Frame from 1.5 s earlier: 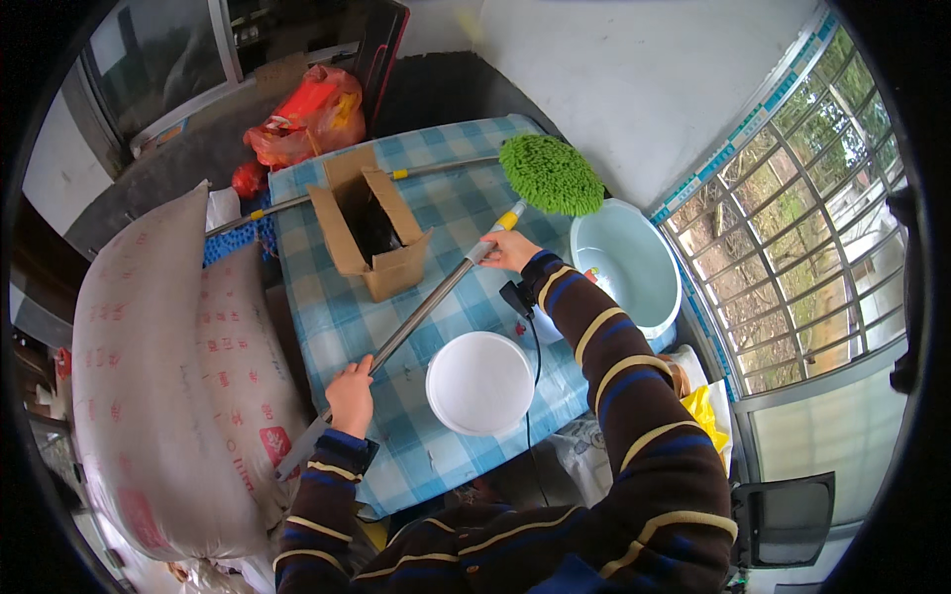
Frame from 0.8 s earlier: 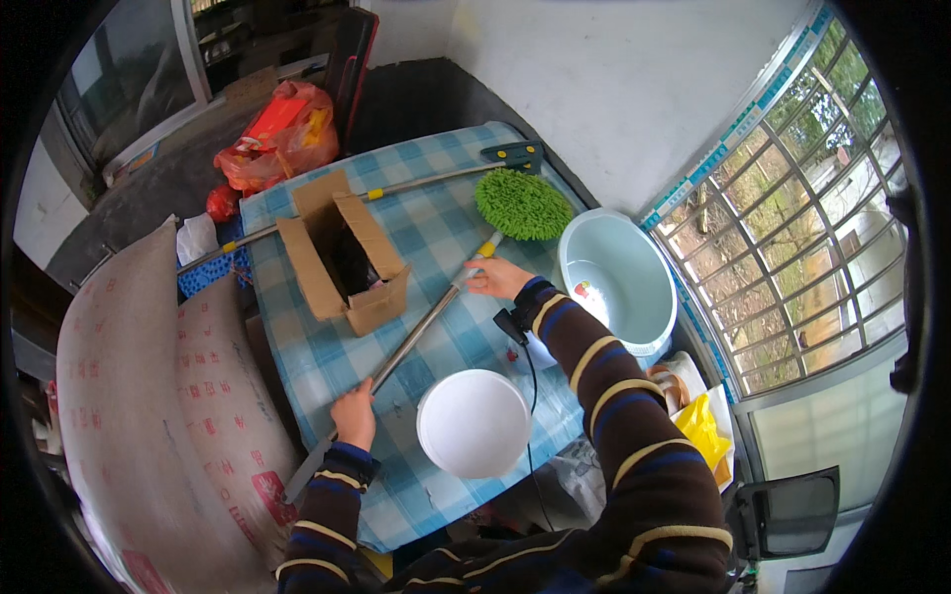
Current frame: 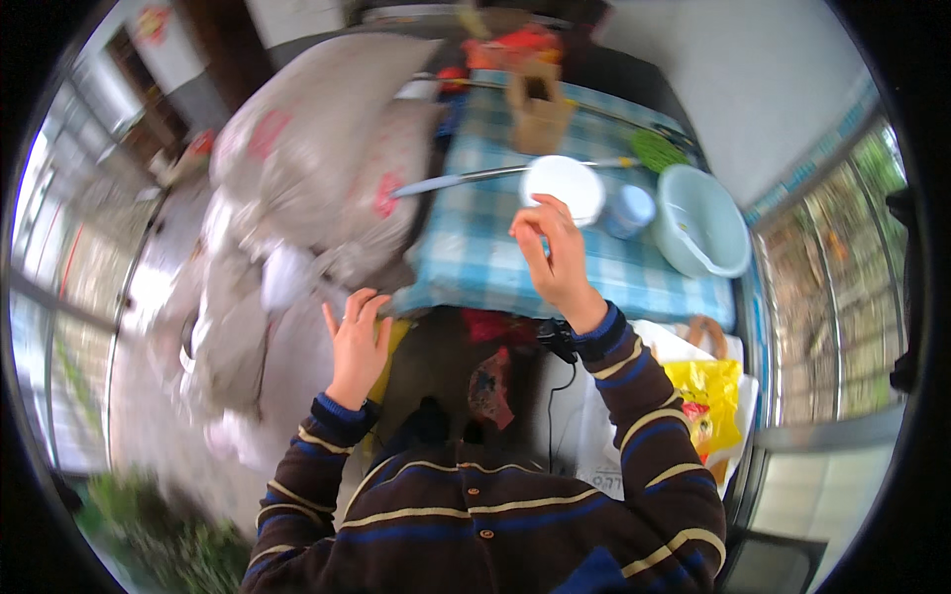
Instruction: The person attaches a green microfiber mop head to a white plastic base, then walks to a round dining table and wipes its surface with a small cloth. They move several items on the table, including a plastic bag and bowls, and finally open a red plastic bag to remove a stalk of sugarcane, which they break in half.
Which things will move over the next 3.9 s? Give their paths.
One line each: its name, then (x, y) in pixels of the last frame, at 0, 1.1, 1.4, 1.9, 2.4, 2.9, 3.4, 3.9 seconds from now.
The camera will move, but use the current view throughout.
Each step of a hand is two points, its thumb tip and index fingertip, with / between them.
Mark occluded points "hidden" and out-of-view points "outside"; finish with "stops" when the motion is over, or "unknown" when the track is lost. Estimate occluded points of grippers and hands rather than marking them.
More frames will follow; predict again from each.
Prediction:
left hand: (387, 322)/(388, 302) (179, 559)/(182, 553) (148, 544)/(145, 539) (96, 474)/(93, 467) (72, 401)/(75, 400) (67, 334)/(64, 323) (84, 247)/(85, 242) (104, 192)/(104, 185)
right hand: (521, 230)/(519, 231) (162, 507)/(156, 503) (126, 490)/(118, 481) (83, 435)/(86, 433) (73, 367)/(74, 365) (75, 308)/(72, 298) (94, 238)/(94, 234) (107, 177)/(108, 171)

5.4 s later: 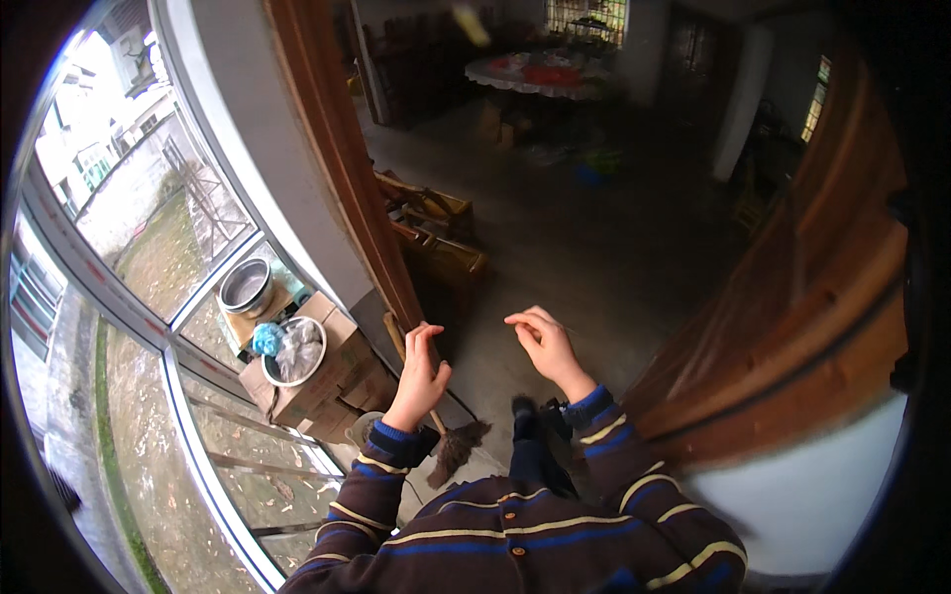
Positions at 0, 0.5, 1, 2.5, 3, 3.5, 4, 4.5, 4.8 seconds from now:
left hand: (442, 365)/(440, 329) (424, 243)/(430, 222) (417, 229)/(419, 210) (585, 108)/(588, 102) (635, 104)/(637, 101) (636, 94)/(637, 91) (636, 84)/(634, 82) (623, 83)/(619, 79) (614, 87)/(607, 82)
right hand: (518, 327)/(510, 323) (417, 187)/(401, 178) (319, 186)/(309, 172) (625, 111)/(621, 111) (668, 115)/(666, 115) (673, 102)/(670, 100) (665, 90)/(662, 88) (630, 76)/(627, 74) (614, 81)/(610, 78)

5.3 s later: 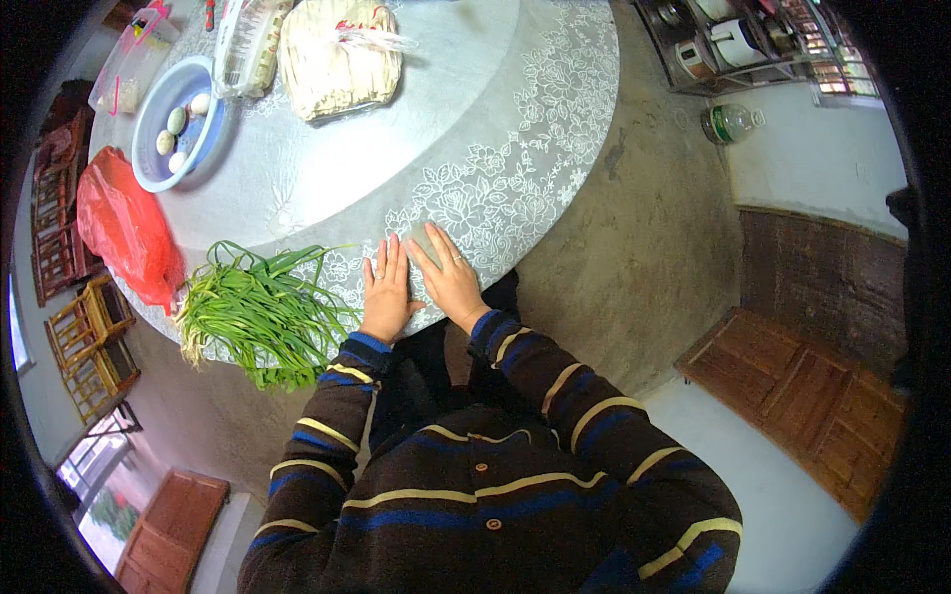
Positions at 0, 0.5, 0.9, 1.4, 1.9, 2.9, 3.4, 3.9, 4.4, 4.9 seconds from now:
small grey cloth: (423, 241) (489, 166) (529, 135) (499, 164) (516, 130) (564, 24) (588, 10) (505, 51) (379, 153) (296, 190)
left hand: (421, 305)/(402, 242) (413, 306)/(393, 248) (486, 252)/(445, 195) (503, 240)/(466, 178) (509, 249)/(466, 176) (556, 166)/(505, 116) (546, 114)/(508, 90) (511, 56)/(475, 57) (388, 147)/(352, 171) (312, 189)/(283, 198)
right hand: (428, 267)/(412, 239) (490, 192)/(478, 159) (517, 164)/(513, 129) (509, 191)/(492, 169) (525, 154)/(508, 127) (567, 44)/(559, 20) (583, 21)/(588, 1) (518, 42)/(505, 38) (489, 66)/(471, 53) (500, 64)/(477, 49)

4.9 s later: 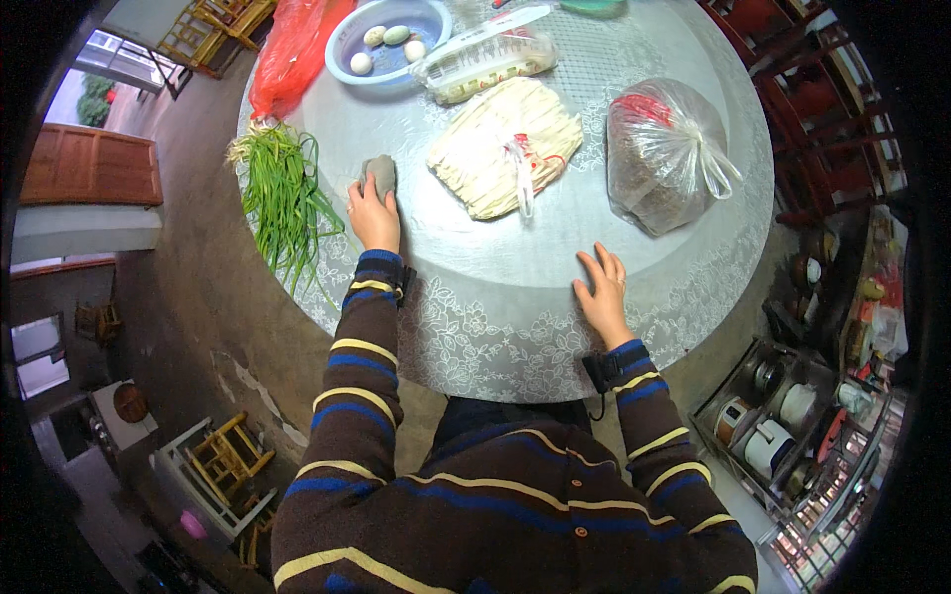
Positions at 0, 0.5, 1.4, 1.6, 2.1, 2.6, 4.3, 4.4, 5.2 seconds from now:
small grey cloth: (380, 181) (404, 201) (556, 232) (566, 204) (575, 179) (606, 232) (472, 289) (474, 288) (610, 300)
left hand: (388, 193)/(370, 174) (413, 218)/(396, 197) (563, 258)/(551, 228) (568, 228)/(560, 199) (567, 203)/(569, 173) (599, 257)/(602, 228) (483, 310)/(461, 288) (486, 311)/(464, 289) (617, 319)/(604, 296)
right hand: (577, 283)/(581, 256) (574, 288)/(582, 256) (589, 298)/(593, 268) (610, 293)/(616, 264) (629, 283)/(641, 253) (638, 283)/(643, 251) (660, 332)/(666, 304) (660, 335)/(667, 307) (695, 329)/(696, 305)

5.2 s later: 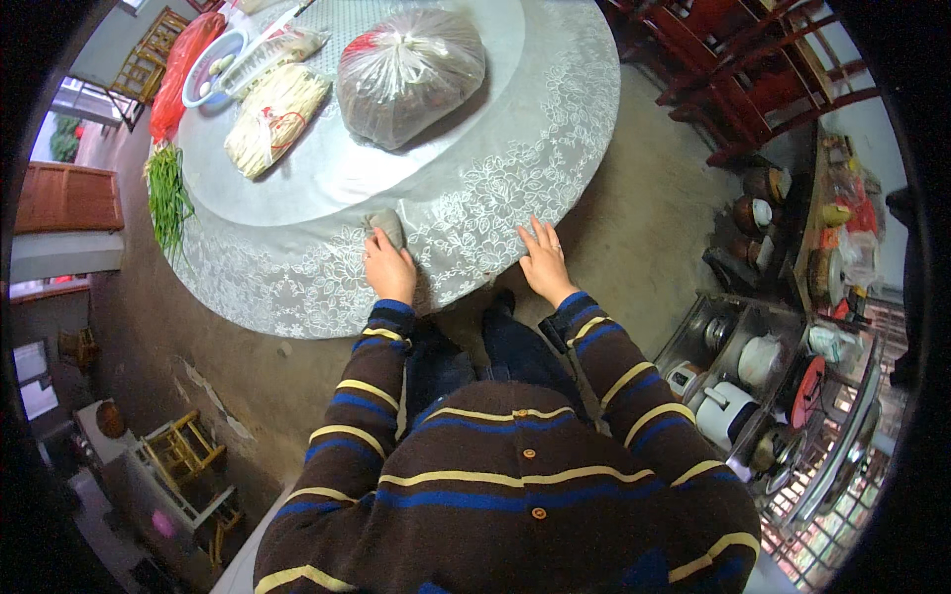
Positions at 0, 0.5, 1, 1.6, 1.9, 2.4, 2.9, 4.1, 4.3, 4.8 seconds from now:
small grey cloth: (386, 230) (441, 211) (451, 175) (523, 128) (533, 95) (559, 102) (542, 119) (579, 39) (547, 61) (554, 51)
left hand: (402, 250)/(376, 227) (447, 234)/(430, 211) (467, 193)/(444, 174) (530, 151)/(519, 124) (537, 115)/(530, 90) (556, 121)/(555, 100) (530, 139)/(520, 128) (559, 151)/(528, 111) (573, 137)/(538, 101) (574, 136)/(543, 103)
right hand: (524, 257)/(519, 228) (545, 246)/(533, 214) (553, 248)/(535, 222) (583, 167)/(573, 141) (591, 159)/(578, 131) (593, 157)/(582, 135) (545, 137)/(541, 111) (582, 55)/(574, 38) (560, 80)/(543, 64) (569, 67)/(551, 53)

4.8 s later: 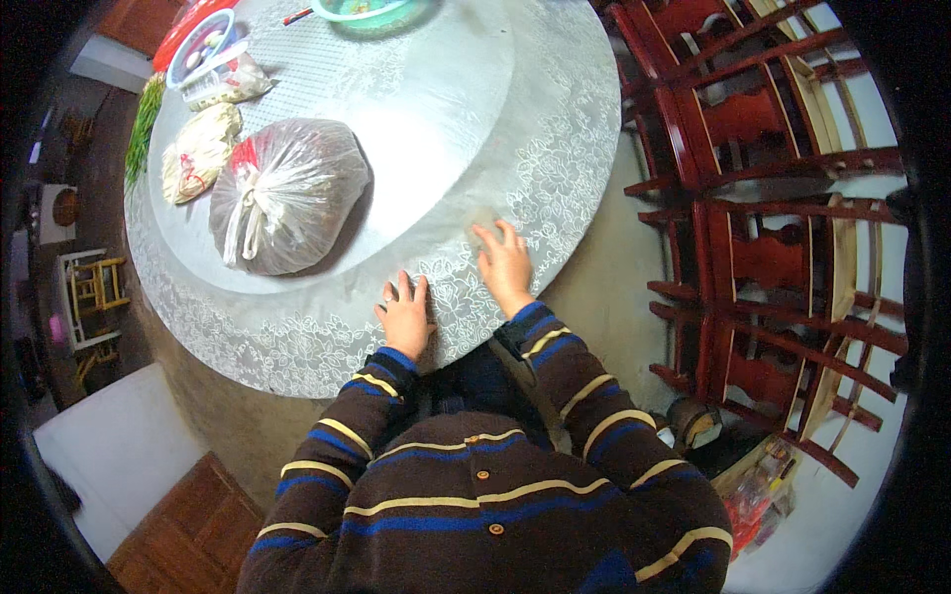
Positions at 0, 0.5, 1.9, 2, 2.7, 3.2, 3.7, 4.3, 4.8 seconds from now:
small grey cloth: (484, 227) (447, 194) (489, 58) (491, 50) (413, 47) (322, 97) (296, 77) (309, 43) (301, 106)
left hand: (430, 328)/(422, 278) (416, 265)/(395, 225) (432, 200)/(403, 172) (434, 180)/(406, 152) (436, 147)/(402, 123) (359, 113)/(327, 95) (348, 122)/(314, 116) (350, 119)/(317, 113) (324, 122)/(300, 110)
right hand: (486, 255)/(477, 228) (453, 222)/(448, 193) (498, 72)/(489, 53) (497, 57)/(491, 40) (416, 61)/(408, 40) (344, 107)/(320, 100) (315, 80)/(296, 79) (318, 52)/(304, 45) (327, 109)/(300, 107)

